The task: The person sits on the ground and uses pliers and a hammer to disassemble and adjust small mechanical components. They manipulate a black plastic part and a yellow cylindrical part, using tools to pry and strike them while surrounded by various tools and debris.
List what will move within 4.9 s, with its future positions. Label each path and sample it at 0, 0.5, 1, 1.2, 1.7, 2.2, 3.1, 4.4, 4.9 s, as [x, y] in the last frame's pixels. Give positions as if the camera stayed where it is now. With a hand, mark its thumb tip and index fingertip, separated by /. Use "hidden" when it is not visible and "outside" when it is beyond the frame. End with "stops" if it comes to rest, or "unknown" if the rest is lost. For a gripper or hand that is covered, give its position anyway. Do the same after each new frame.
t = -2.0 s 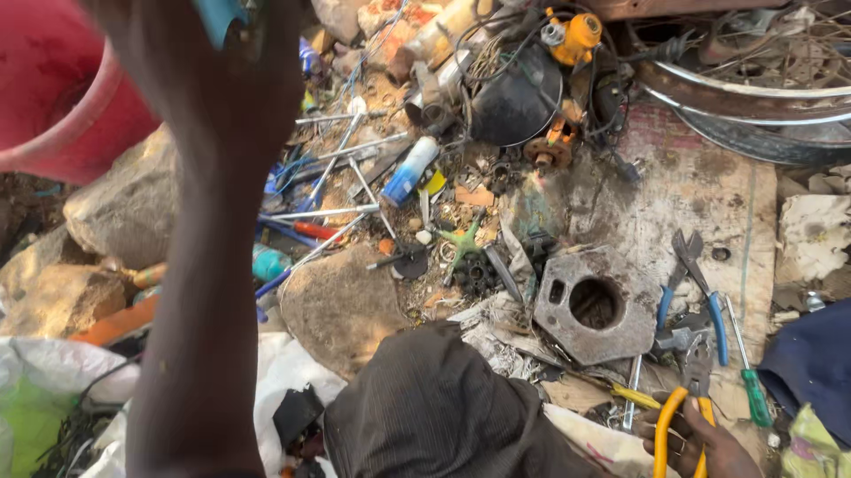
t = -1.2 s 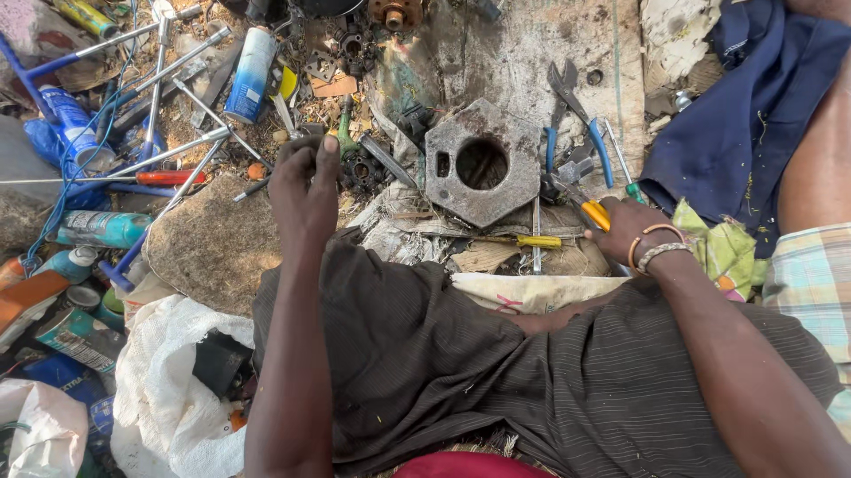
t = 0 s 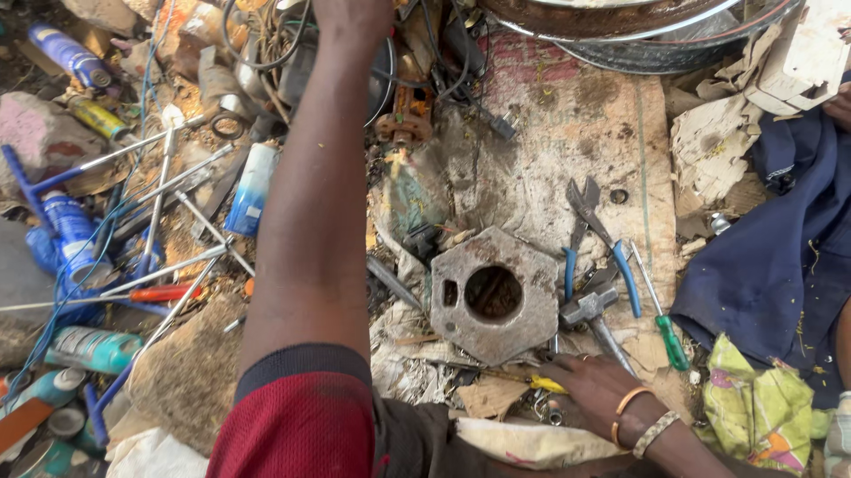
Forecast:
yellow cylindrical part: outside outside outside [414, 48] [572, 430] [563, 366] [546, 395] [415, 316] [437, 338]
steel hammer: [598, 325] [598, 325] [598, 325] [598, 325] [598, 325] [598, 325] [598, 325] [607, 369] [567, 386]
right hand: [556, 404]/[541, 372] [555, 389]/[538, 356] [542, 372]/[535, 349] [546, 346]/[548, 308] [569, 429]/[533, 391] [547, 347]/[525, 327] [588, 443]/[553, 383] [591, 456]/[610, 447] [551, 471]/[557, 463]

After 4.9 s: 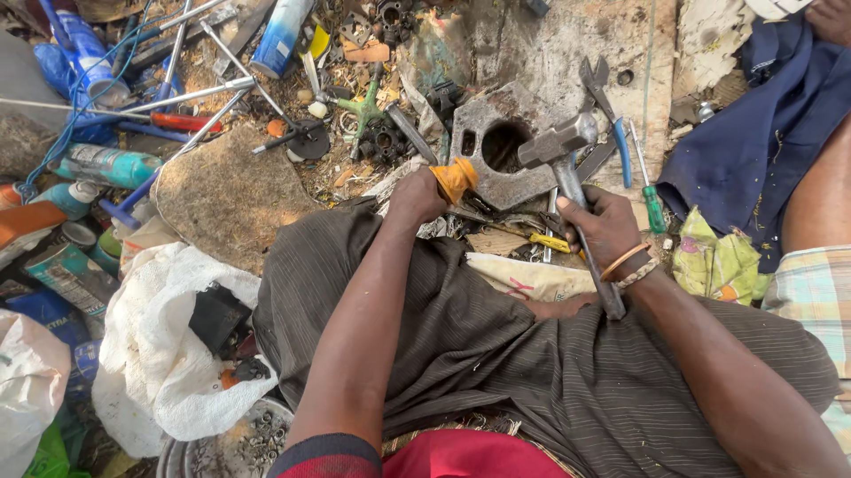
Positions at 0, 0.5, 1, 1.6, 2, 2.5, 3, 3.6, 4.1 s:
yellow cylindrical part: [453, 179] [458, 166] [459, 180] [439, 192] [446, 186] stops
steel hammer: [569, 179] [560, 166] [522, 181] [535, 243] [544, 256] stops
left hand: [451, 199]/[436, 182] [459, 187]/[452, 193] [463, 211]/[453, 202] [445, 218]/[428, 156] [464, 221]/[434, 177] [461, 217]/[424, 179] [460, 219]/[426, 181] [464, 224]/[427, 178] [468, 223]/[423, 175]
right hand: [560, 199]/[563, 205] [550, 191]/[550, 192] [518, 203]/[527, 206] [526, 241]/[551, 214] outside outside unknown

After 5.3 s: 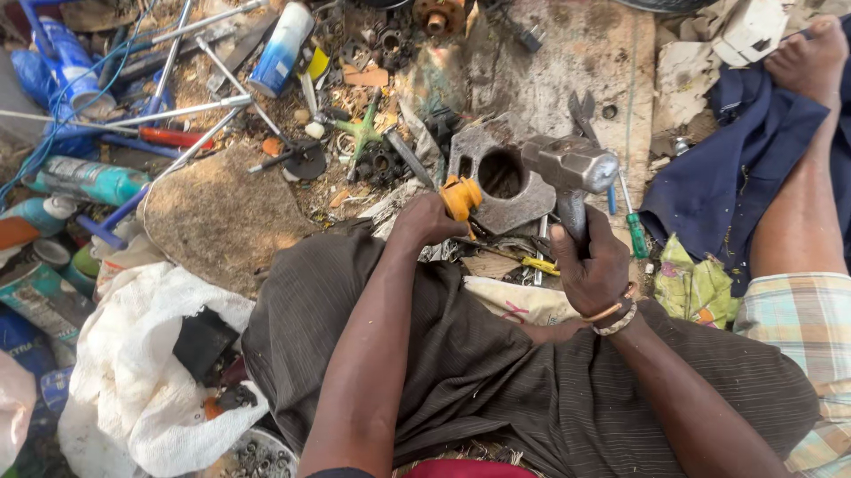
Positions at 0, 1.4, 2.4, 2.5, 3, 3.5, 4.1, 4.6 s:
yellow cylindrical part: [460, 198] [468, 194] [464, 187] [465, 184] [465, 183] [465, 180] [455, 172] [459, 175]
steel hammer: [570, 199] [619, 174] [594, 155] [590, 160] [569, 173] [554, 165] [501, 178] [527, 163]
left hand: [468, 232]/[453, 218] [476, 229]/[462, 208] [472, 218]/[451, 205] [472, 216]/[452, 203] [475, 217]/[455, 202] [478, 209]/[454, 203] [475, 196]/[455, 199] [472, 204]/[444, 201]
right hand: [553, 232]/[566, 215] [577, 215]/[596, 200] [580, 202]/[585, 205] [562, 193]/[573, 190] [547, 194]/[565, 182] [541, 196]/[558, 190] [504, 199]/[520, 189] [525, 194]/[540, 183]

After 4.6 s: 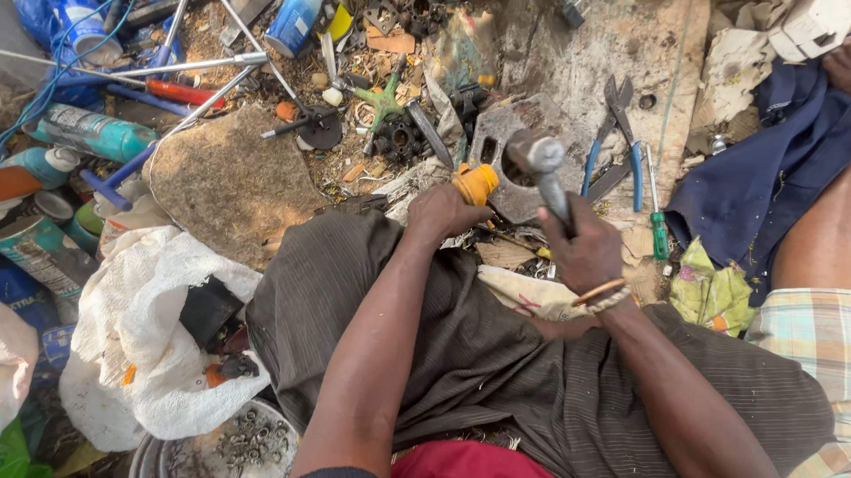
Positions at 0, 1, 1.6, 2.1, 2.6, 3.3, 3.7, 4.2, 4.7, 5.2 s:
yellow cylindrical part: [476, 183] [477, 184] [479, 186] [483, 187] [474, 186] [478, 137] [467, 144] [439, 128] [464, 133] [464, 128]
steel hammer: [548, 182] [587, 192] [528, 200] [540, 185] [549, 189] [527, 249] stops
long yellow-handled screwdriver: [525, 247] [525, 247] [525, 247] [525, 247] [525, 247] [525, 247] [521, 263] [523, 255] [613, 166] [606, 158]
left hand: [487, 215]/[458, 207] [491, 218]/[461, 209] [495, 216]/[462, 206] [497, 219]/[466, 205] [482, 217]/[453, 197] [481, 179]/[480, 127] [438, 120]/[487, 111] [408, 92]/[454, 96] [441, 88]/[472, 91] [447, 88]/[475, 90]
right hand: [542, 214]/[558, 202] [554, 216]/[573, 203] [531, 219]/[547, 212] [540, 209]/[560, 206] [542, 225]/[561, 231] [563, 261]/[559, 229] [557, 262]/[544, 229] [612, 264]/[592, 234] [744, 228]/[769, 208] [746, 229]/[769, 212]

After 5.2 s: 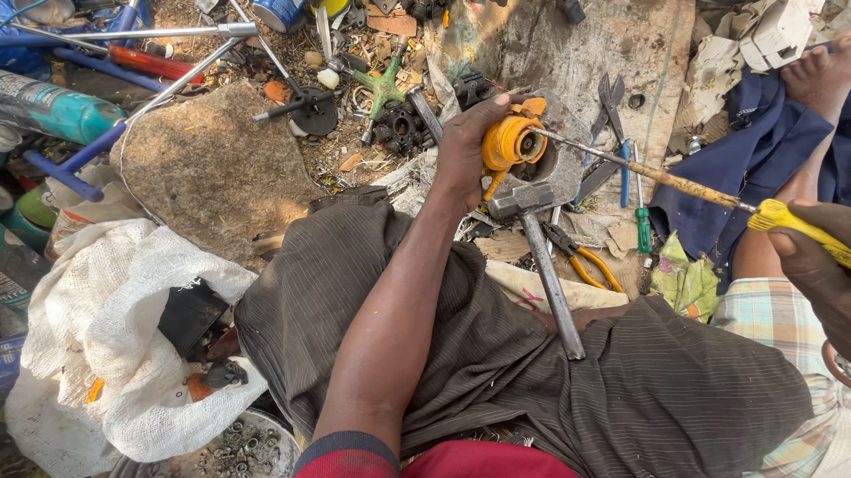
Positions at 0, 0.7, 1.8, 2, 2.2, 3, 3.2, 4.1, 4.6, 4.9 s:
yellow cylindrical part: [512, 141] [507, 150] [494, 136] [495, 137] [501, 151] [469, 135] [472, 130] [480, 125] [488, 140] [471, 124]
long yellow-handled screwdriver: [691, 187] [682, 185] [758, 221] [743, 217] [726, 218] [678, 182] [636, 187] [680, 148] [690, 163] [628, 168]
left hand: [501, 101]/[522, 103] [507, 116]/[505, 116] [478, 98]/[492, 93] [485, 97]/[496, 92] [510, 118]/[507, 113] [463, 100]/[452, 93] [456, 99]/[453, 94] [464, 83]/[474, 79] [492, 105]/[490, 100] [463, 84]/[463, 78]
right hand: [769, 245]/[785, 229] [692, 226]/[691, 205] [636, 277]/[646, 250] [651, 281]/[654, 252] [692, 266]/[686, 238] [588, 266]/[573, 235] [543, 256]/[538, 227] [631, 266]/[624, 228] [666, 248]/[646, 222] [594, 256]/[584, 226]

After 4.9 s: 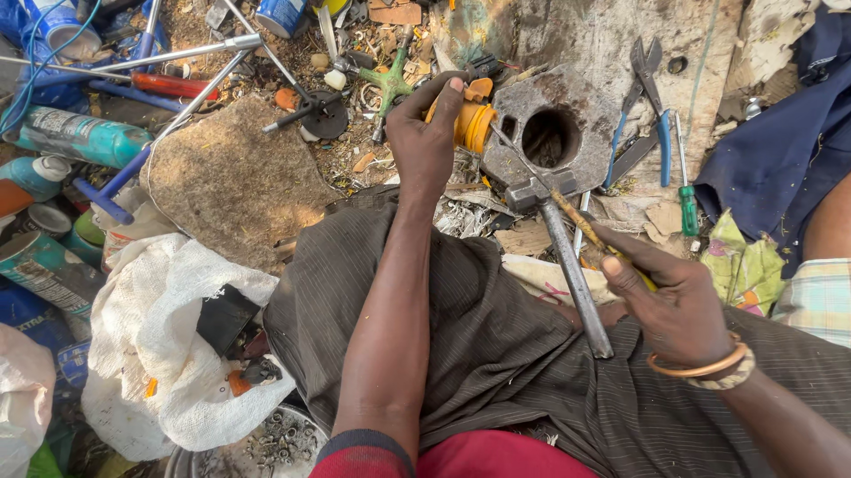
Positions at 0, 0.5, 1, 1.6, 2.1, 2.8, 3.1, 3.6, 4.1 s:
yellow cylindrical part: [469, 123] [496, 129] [503, 106] [507, 112] [495, 113] [505, 141] [507, 134] [478, 112] [476, 121]
long yellow-handled screwdriver: [573, 215] [636, 165] [658, 227] [625, 232] [605, 233] [611, 216] [594, 226] [558, 231] [606, 231]
left hand: [456, 83]/[459, 75] [468, 93]/[499, 91] [511, 95]/[511, 68] [491, 91]/[499, 65] [490, 85]/[495, 62] [519, 120]/[522, 104] [519, 116]/[520, 99] [477, 90]/[472, 74] [472, 89]/[480, 72]
right hand: [605, 263]/[597, 227] [626, 205]/[632, 187] [672, 272]/[688, 244] [655, 297]/[662, 262] [631, 285]/[641, 251] [659, 248]/[648, 227] [627, 257]/[616, 231] [572, 281]/[573, 250] [639, 270]/[628, 237]

